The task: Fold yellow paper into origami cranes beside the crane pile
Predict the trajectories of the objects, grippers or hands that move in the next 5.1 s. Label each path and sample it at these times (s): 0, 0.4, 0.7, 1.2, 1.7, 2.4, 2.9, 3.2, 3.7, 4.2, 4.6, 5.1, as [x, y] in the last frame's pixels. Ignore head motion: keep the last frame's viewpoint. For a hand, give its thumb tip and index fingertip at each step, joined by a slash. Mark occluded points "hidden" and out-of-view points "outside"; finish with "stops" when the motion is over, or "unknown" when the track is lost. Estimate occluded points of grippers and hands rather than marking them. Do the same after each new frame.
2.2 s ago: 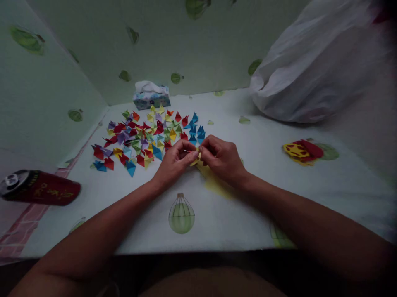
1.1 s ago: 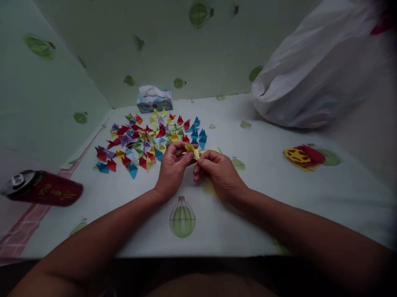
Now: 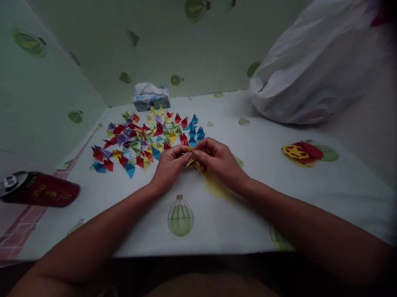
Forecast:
small folded yellow paper: [192, 158] [192, 158] [193, 159] [194, 162] [193, 163] stops
left hand: [196, 153]/[194, 153] [193, 152]/[198, 155] [194, 154]/[199, 155] [194, 156]/[198, 158] [196, 153]/[193, 156] [194, 155]/[196, 159] [193, 156]/[195, 160] [194, 155]/[195, 160] [196, 156]/[195, 161] [198, 155]/[196, 159] stops
right hand: [192, 152]/[197, 152] [192, 151]/[198, 153] [193, 150]/[200, 155] [193, 155]/[200, 156] [192, 157]/[199, 158] [193, 154]/[200, 153] [191, 159]/[199, 155] [192, 160]/[200, 155] [197, 163]/[200, 156] [195, 161]/[200, 155] stops

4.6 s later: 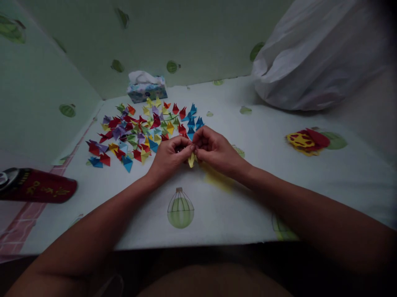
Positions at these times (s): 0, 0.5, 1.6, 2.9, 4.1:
small folded yellow paper: [192, 158] [192, 158] [196, 149] [191, 145] [191, 145]
left hand: [197, 148]/[194, 150] [197, 145]/[193, 150] [200, 147]/[196, 146] [193, 144]/[187, 142] [191, 142]/[188, 141]
right hand: [192, 151]/[198, 145] [192, 152]/[197, 146] [198, 142]/[203, 140] [196, 144]/[198, 148] [195, 143]/[197, 144]

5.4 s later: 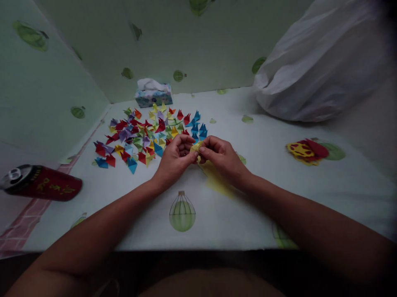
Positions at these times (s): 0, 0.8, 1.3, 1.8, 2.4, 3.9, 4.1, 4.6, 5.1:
left hand: [203, 152]/[194, 144] [194, 146]/[188, 138] [195, 143]/[191, 146] [199, 145]/[194, 149] [199, 145]/[194, 150] [199, 146]/[196, 151] stops

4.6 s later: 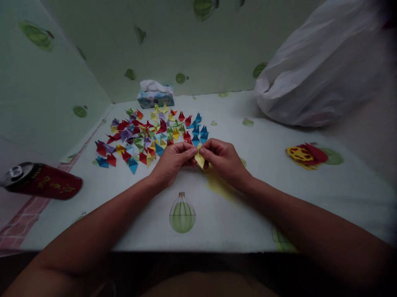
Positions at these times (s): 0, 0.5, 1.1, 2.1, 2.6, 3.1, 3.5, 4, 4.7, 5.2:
small folded yellow paper: [200, 158] [199, 159] [197, 158] [191, 150] [193, 153] [193, 151] [194, 153] [197, 160] [198, 157] [198, 157]
left hand: [201, 149]/[197, 153] [201, 150]/[196, 153] [200, 147]/[196, 151] [189, 141]/[185, 144] [193, 145]/[188, 147] [190, 142]/[186, 144] [192, 143]/[188, 145] [198, 147]/[193, 153] [200, 147]/[193, 153] [202, 149]/[193, 154]
right hand: [197, 150]/[203, 157] [197, 149]/[203, 157] [195, 151]/[200, 159] [193, 158]/[197, 162] [192, 154]/[200, 163] [192, 158]/[200, 162] [194, 147]/[199, 155] [194, 154]/[201, 162] [197, 148]/[202, 159] [195, 150]/[204, 157]

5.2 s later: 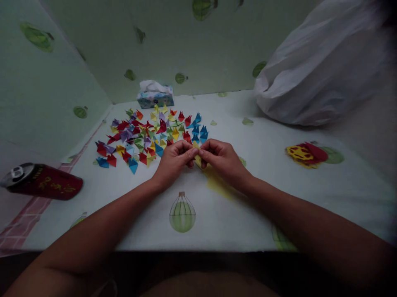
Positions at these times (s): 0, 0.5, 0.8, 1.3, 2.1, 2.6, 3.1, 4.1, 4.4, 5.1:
small folded yellow paper: [198, 157] [200, 155] [201, 156] [202, 157] [202, 155] [203, 152] [200, 151] stops
left hand: [201, 149]/[193, 154] [205, 153]/[198, 156] [206, 156]/[200, 160] [207, 157]/[200, 165] [207, 155]/[200, 160] [206, 154]/[198, 161] [202, 151]/[195, 159] [195, 148]/[192, 154] stops
right hand: [194, 150]/[204, 157] [196, 148]/[205, 156] [195, 150]/[206, 155] [197, 147]/[207, 156] [201, 142]/[207, 153] [203, 140]/[209, 152] [200, 141]/[203, 153] [201, 138]/[207, 152] [195, 146]/[202, 153] [200, 143]/[203, 153]

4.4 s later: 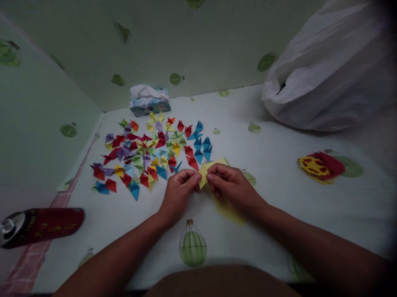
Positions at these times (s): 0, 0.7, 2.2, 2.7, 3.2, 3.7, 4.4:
left hand: [202, 174]/[200, 180] [203, 175]/[200, 181] [207, 179]/[201, 181] [209, 181]/[202, 184] [210, 183]/[203, 184] [204, 180]/[204, 184] [204, 179]/[203, 183]
right hand: [202, 176]/[209, 181] [206, 170]/[210, 180] [203, 179]/[209, 180] [207, 175]/[210, 181] [211, 177]/[212, 181] [207, 179]/[207, 185] [207, 183]/[210, 189]

